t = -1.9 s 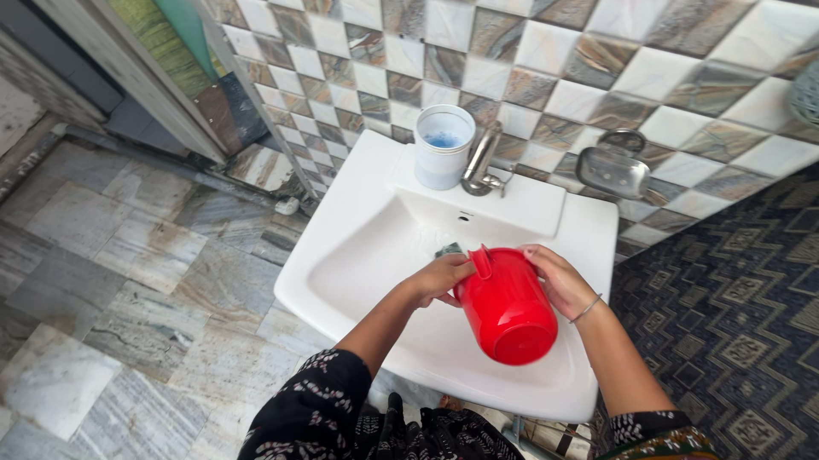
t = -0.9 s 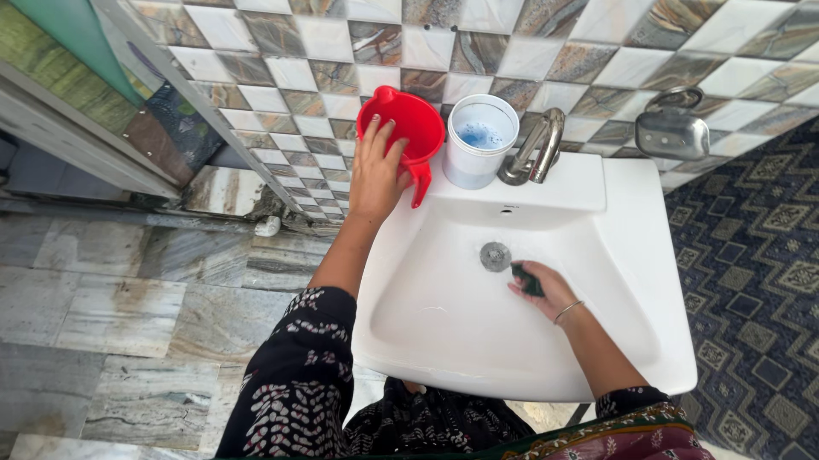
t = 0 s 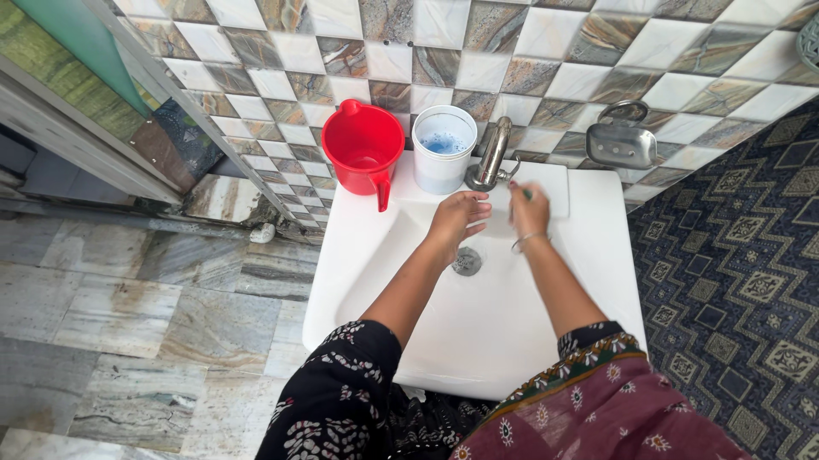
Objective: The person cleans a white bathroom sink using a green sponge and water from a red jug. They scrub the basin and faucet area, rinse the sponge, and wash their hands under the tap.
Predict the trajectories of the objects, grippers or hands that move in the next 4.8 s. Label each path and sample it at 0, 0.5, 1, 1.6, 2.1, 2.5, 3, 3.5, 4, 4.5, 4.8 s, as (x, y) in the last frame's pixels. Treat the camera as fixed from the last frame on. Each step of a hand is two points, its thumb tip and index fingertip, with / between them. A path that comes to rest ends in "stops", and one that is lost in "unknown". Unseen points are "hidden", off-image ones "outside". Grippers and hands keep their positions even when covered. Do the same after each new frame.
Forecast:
green scrub sponge: (526, 194) (510, 172) (521, 177) (482, 241) (483, 216) (472, 205) hidden hidden hidden (466, 211) (481, 206)
left hand: (474, 205)/(485, 197) (469, 186)/(483, 181) (468, 184)/(481, 180) (473, 197)/(486, 198) (446, 203)/(454, 202) (454, 199)/(467, 203) (486, 154)/(504, 153) (481, 153)/(501, 179) (491, 180)/(490, 193) (461, 216)/(472, 213) (460, 206)/(472, 208)
right hand: (515, 181)/(520, 191) (505, 173)/(509, 153) (516, 184)/(515, 171) (489, 213)/(487, 209) (487, 190)/(484, 211) (485, 190)/(478, 189) (484, 144)/(481, 151) (507, 120)/(497, 136) (507, 124)/(485, 142) (481, 179)/(470, 183) (481, 183)/(480, 203)

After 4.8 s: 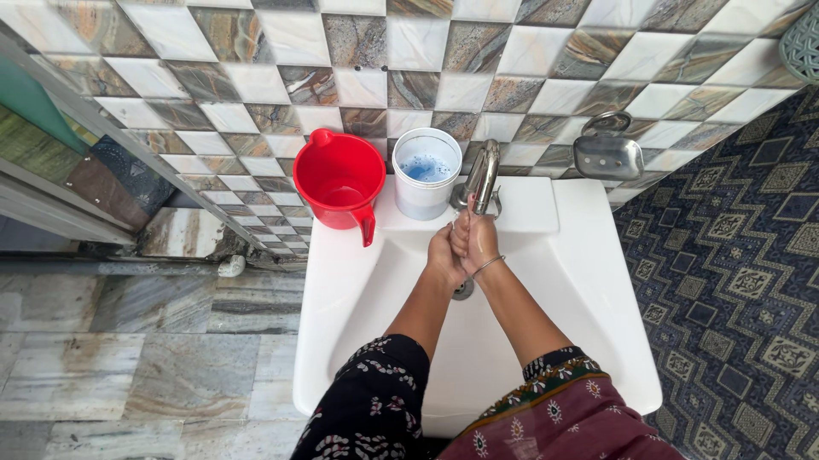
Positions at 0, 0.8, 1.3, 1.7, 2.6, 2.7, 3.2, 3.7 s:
red plastic jug: (339, 180) (339, 180) (339, 180) (339, 180) (462, 277) stops
green scrub sponge: (475, 232) (507, 213) (509, 216) (410, 237) (492, 313) (494, 313) (519, 291) (538, 282)
white detergent tub: (425, 171) (428, 167) (422, 261) (362, 326) (342, 192) (345, 188) stops
left hand: (450, 228)/(463, 231) (449, 200)/(442, 174) (436, 291)/(430, 286) (385, 361)/(380, 357) (351, 216)/(349, 215) (355, 213)/(352, 211) (380, 234)/(377, 205) (445, 287)/(434, 284)
right hand: (471, 205)/(472, 227) (494, 224)/(499, 189) (499, 221)/(508, 190) (391, 250)/(399, 202) (483, 329)/(483, 300) (487, 328)/(484, 297) (513, 303)/(517, 276) (540, 265)/(531, 265)

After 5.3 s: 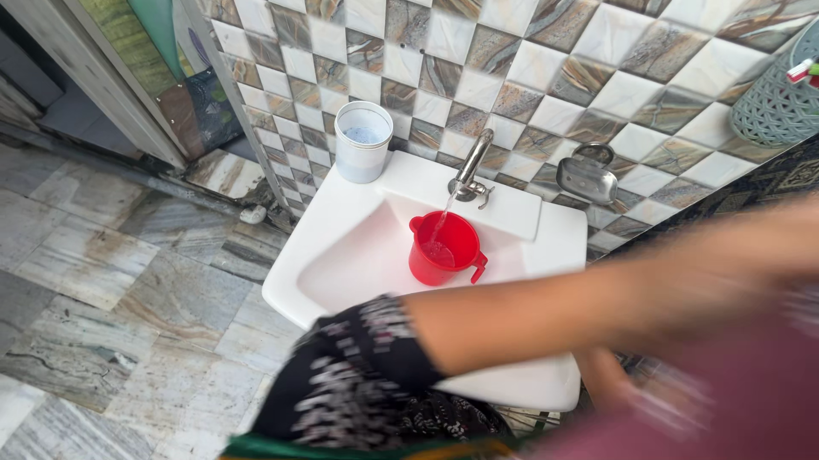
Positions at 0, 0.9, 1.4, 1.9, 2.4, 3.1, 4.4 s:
green scrub sponge: hidden (503, 288) (496, 315) stops
left hand: outside (448, 231)/(459, 232) (437, 191)/(454, 192) (432, 186)/(448, 194) (428, 206)/(438, 203) (419, 195)/(449, 192) (423, 195)/(449, 187)
right hand: (523, 299)/(514, 297) (502, 289)/(496, 277) (468, 224)/(465, 212) (447, 223)/(455, 200) (448, 216)/(465, 200) (466, 207)/(457, 203) (482, 201)/(468, 186)

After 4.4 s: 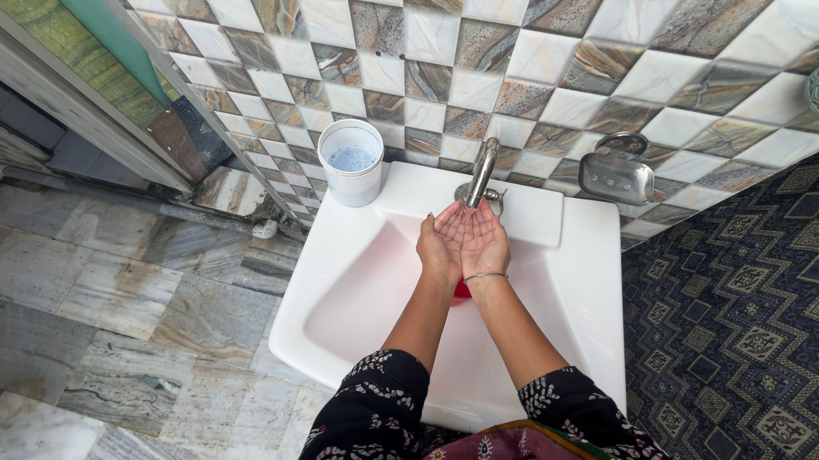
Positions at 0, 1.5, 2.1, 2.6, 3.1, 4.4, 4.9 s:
left hand: (429, 216)/(458, 205) (437, 209)/(465, 201) (472, 157)/(489, 164) (491, 182)/(480, 175) (501, 180)/(477, 189) (496, 189)/(495, 197) (497, 192)/(482, 199)
right hand: (497, 216)/(480, 199) (505, 214)/(489, 195) (490, 136)/(483, 156) (490, 145)/(486, 160) (466, 127)/(476, 150) (462, 149)/(480, 163) (463, 129)/(484, 156)

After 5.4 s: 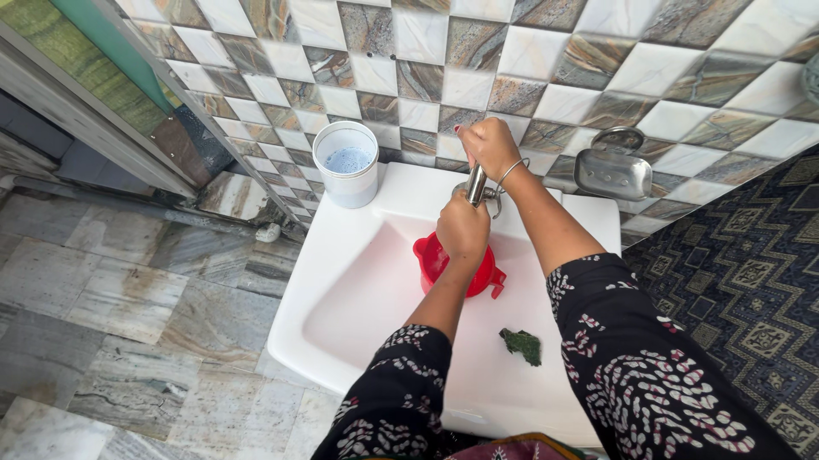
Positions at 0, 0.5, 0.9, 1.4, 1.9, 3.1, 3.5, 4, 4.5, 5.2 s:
left hand: (479, 202)/(472, 206) (491, 196)/(467, 202) (477, 222)/(452, 204) (465, 209)/(469, 208) (462, 219)/(461, 209) (459, 217)/(465, 213) stops

